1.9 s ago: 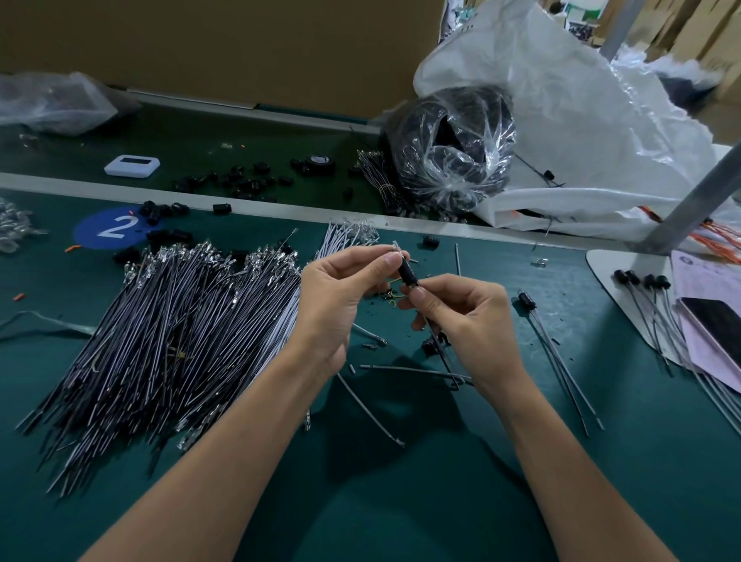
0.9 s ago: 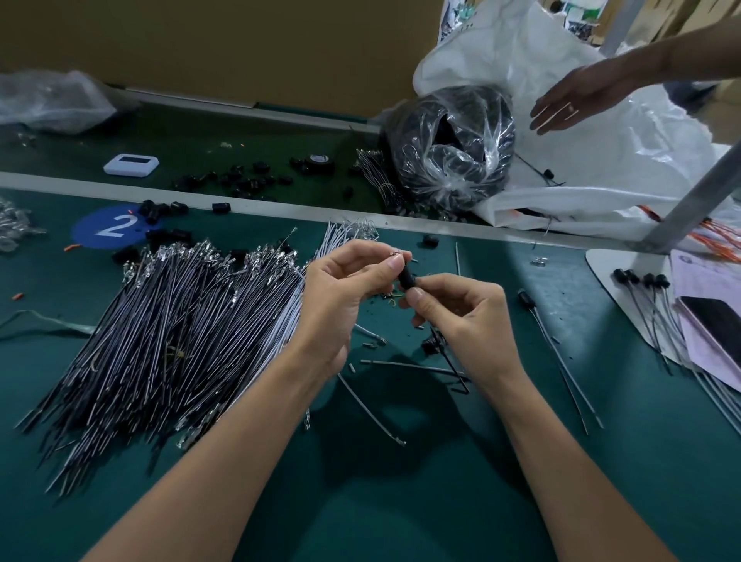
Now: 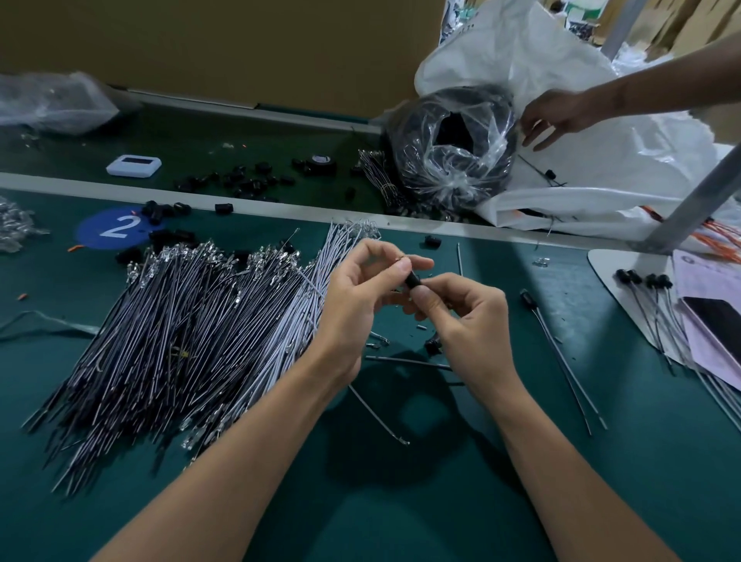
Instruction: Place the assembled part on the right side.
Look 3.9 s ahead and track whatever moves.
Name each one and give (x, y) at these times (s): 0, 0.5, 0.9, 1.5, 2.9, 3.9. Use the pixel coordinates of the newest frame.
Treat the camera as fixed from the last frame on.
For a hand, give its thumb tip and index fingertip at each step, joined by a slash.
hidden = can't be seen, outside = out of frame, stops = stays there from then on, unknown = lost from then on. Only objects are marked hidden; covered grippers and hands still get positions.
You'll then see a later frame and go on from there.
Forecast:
black socket with two wires attached: (412, 279) (409, 260) (414, 254) (410, 244) (399, 275) (417, 294)
left hand: (410, 264)/(403, 263) (426, 272)/(424, 245) (427, 273)/(433, 269) (421, 261)/(432, 264) (391, 280)/(402, 273) (409, 296)/(417, 292)
right hand: (410, 287)/(405, 291) (414, 283)/(409, 289) (414, 282)/(408, 289) (403, 287)/(400, 292) (453, 281)/(448, 277) (420, 300)/(421, 285)

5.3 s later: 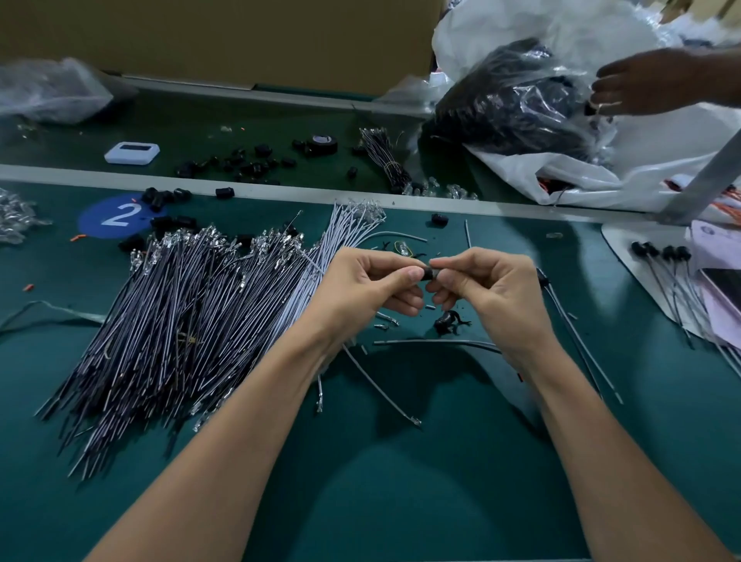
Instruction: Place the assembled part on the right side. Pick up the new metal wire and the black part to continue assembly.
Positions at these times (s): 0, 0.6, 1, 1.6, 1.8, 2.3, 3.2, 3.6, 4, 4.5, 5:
black socket with two wires attached: (427, 273) (426, 275) (428, 274) (426, 272) (436, 257) (559, 240) (521, 279) hidden hidden hidden hidden
light grey wire with metal terminal: (445, 341) (445, 341) (445, 341) (445, 341) (445, 341) (445, 341) (432, 340) (498, 234) (515, 265) (497, 263) (491, 267)
left hand: (418, 274)/(427, 272) (418, 275)/(426, 274) (422, 274)/(431, 271) (421, 272)/(431, 270) (431, 264)/(443, 254) (380, 220)/(396, 238) (340, 230)/(337, 218) (317, 242)/(330, 214) (268, 275)/(262, 278) (286, 268)/(279, 274) (287, 236)/(279, 236)
right hand: (437, 275)/(429, 264) (433, 276)/(428, 269) (431, 275)/(426, 263) (427, 268)/(419, 257) (438, 252)/(430, 246) (562, 204)/(538, 232) (404, 338)/(411, 337) (494, 222)/(480, 214) (508, 220)/(494, 227) (490, 236)/(477, 231) (483, 233)/(483, 248)

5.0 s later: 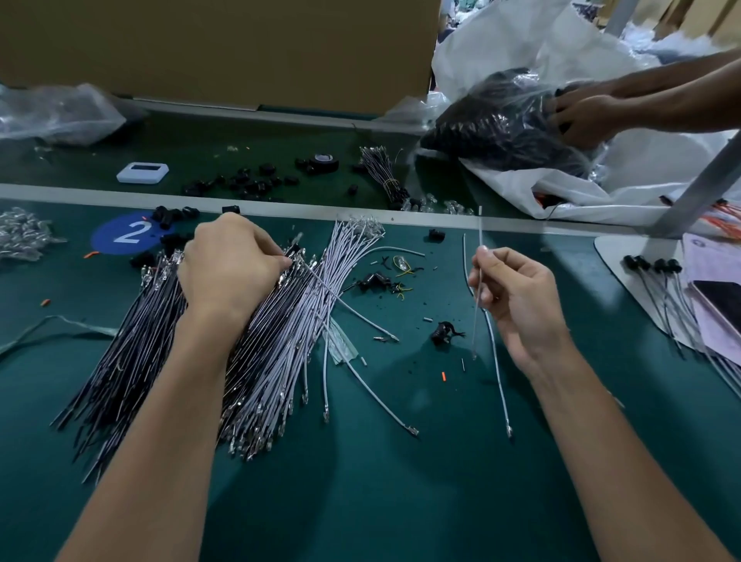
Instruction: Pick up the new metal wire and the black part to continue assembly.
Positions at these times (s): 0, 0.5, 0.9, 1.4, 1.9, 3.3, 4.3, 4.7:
light grey wire with metal terminal: (478, 284) (475, 290) (472, 291) (468, 269) (465, 267) (474, 258) (489, 287) (464, 266)
dark wire with metal terminal: hidden (277, 256) (260, 203) (452, 269) (460, 276) (474, 263) (489, 261) (458, 273)
small black plastic socket: (442, 334) (442, 334) (442, 334) (442, 334) (442, 334) (423, 284) (420, 282) (399, 264)
left hand: (289, 252)/(283, 252) (296, 242)/(285, 241) (272, 186)/(270, 179) (444, 297)/(458, 293) (433, 296)/(459, 291) (425, 293)/(432, 284) (427, 296)/(427, 272) (404, 276)/(404, 254)
right hand: (476, 249)/(475, 264) (470, 252)/(467, 267) (466, 254)/(463, 268) (463, 258)/(461, 269) (456, 257)/(452, 263) (467, 255)/(467, 260) (488, 259)/(486, 266) (463, 269)/(463, 275)

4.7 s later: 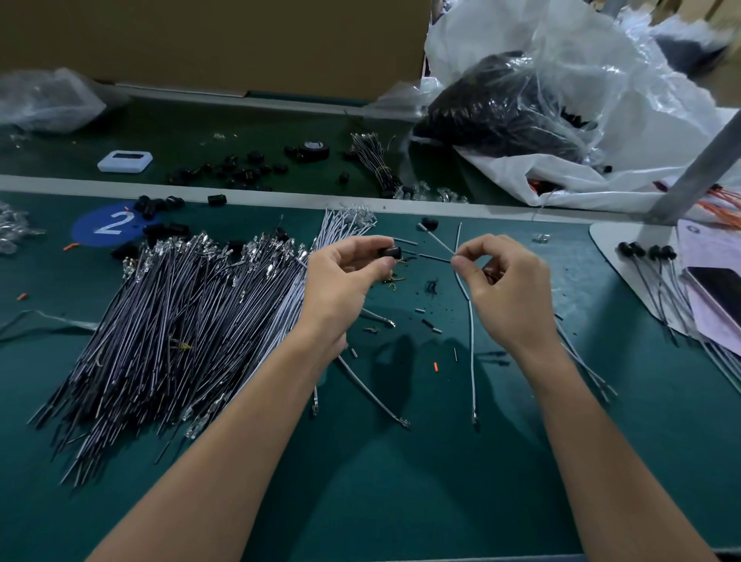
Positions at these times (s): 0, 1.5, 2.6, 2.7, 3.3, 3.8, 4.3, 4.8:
light grey wire with metal terminal: (456, 254) (453, 263) (447, 263) (446, 264) (441, 266) (438, 264) (449, 276) (442, 263)
dark wire with metal terminal: (450, 262) (448, 271) (442, 273) (439, 273) (436, 274) (439, 274) (441, 275) (430, 259)
small black plastic socket: (390, 253) (405, 263) (405, 263) (406, 263) (414, 268) (422, 269) (431, 268) (389, 242)
left hand: (395, 266)/(395, 243) (411, 276)/(411, 251) (409, 274)/(408, 251) (412, 275)/(409, 252) (418, 278)/(416, 254) (425, 282)/(414, 254) (429, 272)/(423, 254) (382, 251)/(377, 238)
right hand: (455, 258)/(455, 264) (450, 266)/(450, 273) (445, 267)/(446, 274) (441, 266)/(443, 275) (436, 269)/(438, 279) (432, 267)/(430, 276) (437, 260)/(433, 268) (440, 267)/(440, 268)

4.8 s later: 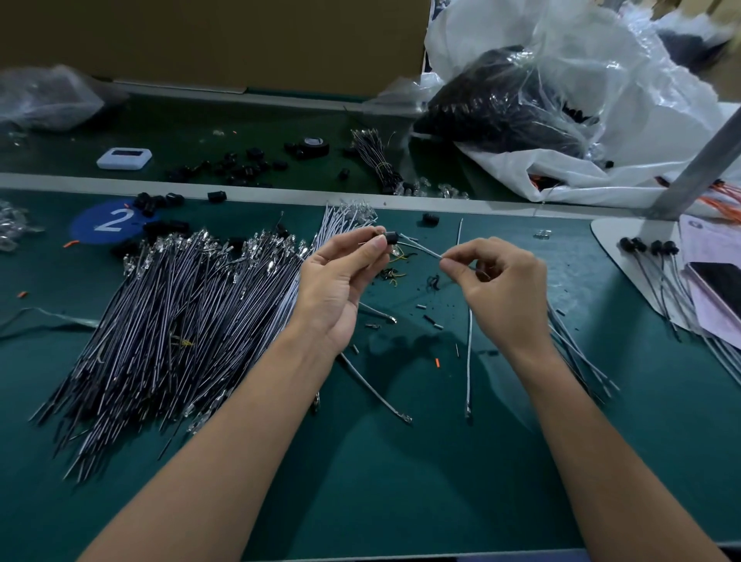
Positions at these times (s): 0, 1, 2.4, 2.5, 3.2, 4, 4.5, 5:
light grey wire with metal terminal: (443, 258) (442, 257) (433, 265) (408, 250) (450, 246) (430, 313) stops
dark wire with metal terminal: (432, 255) (435, 262) (432, 267) (406, 254) (456, 249) (431, 330) stops
small black plastic socket: (390, 238) (397, 242) (418, 261) (424, 259) (510, 218) (409, 261) (412, 248) (408, 253)
left hand: (383, 247)/(378, 233) (387, 249)/(381, 235) (413, 254)/(416, 250) (396, 238)/(401, 235) (393, 254)/(389, 245) (404, 243)/(413, 242) (423, 252)/(422, 242) (395, 231)/(404, 227)
right hand: (442, 263)/(441, 264) (441, 260)/(441, 259) (414, 268)/(420, 259) (420, 269)/(426, 258) (515, 214)/(503, 221) (404, 273)/(406, 252) (411, 274)/(404, 275) (406, 276)/(405, 279)

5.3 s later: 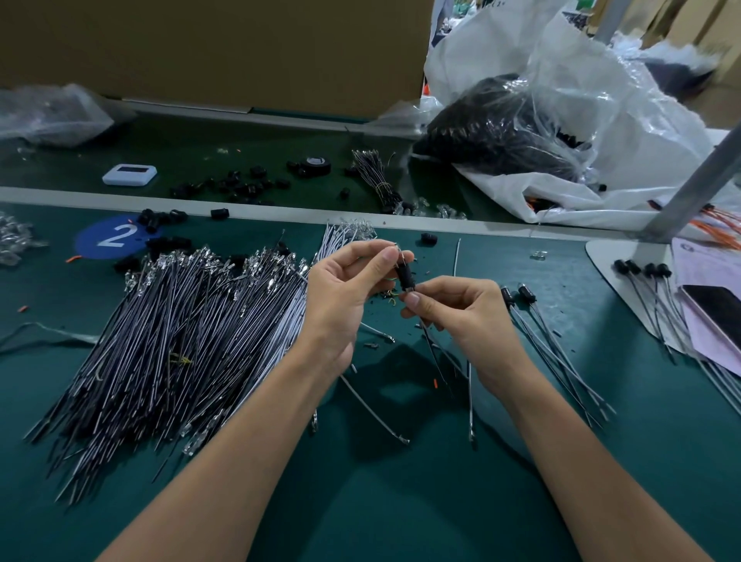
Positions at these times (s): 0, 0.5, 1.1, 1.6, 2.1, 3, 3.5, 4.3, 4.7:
light grey wire with metal terminal: (430, 334) (430, 333) (449, 338) (435, 300) (424, 288) (418, 290) (369, 299) (332, 293) (322, 314)
dark wire with metal terminal: (431, 346) (432, 346) (449, 343) (433, 302) (422, 291) (416, 292) (366, 303) (330, 295) (319, 316)
small black plastic socket: (405, 275) (406, 276) (411, 278) (414, 260) (409, 250) (406, 249) (362, 223) (371, 222) (369, 237)
left hand: (396, 252)/(400, 250) (396, 253)/(402, 248) (402, 264)/(409, 261) (421, 279)/(425, 263) (416, 268)/(422, 254) (421, 270)/(429, 267) (374, 244)/(388, 244) (365, 231)/(375, 237) (363, 244)/(368, 251)
right hand: (404, 298)/(402, 299) (405, 295)/(405, 300) (409, 290)/(407, 287) (415, 283)/(413, 285) (406, 286)/(412, 299) (397, 295)/(406, 302) (453, 251)/(425, 276) (457, 291)/(431, 278) (377, 284)/(368, 262)

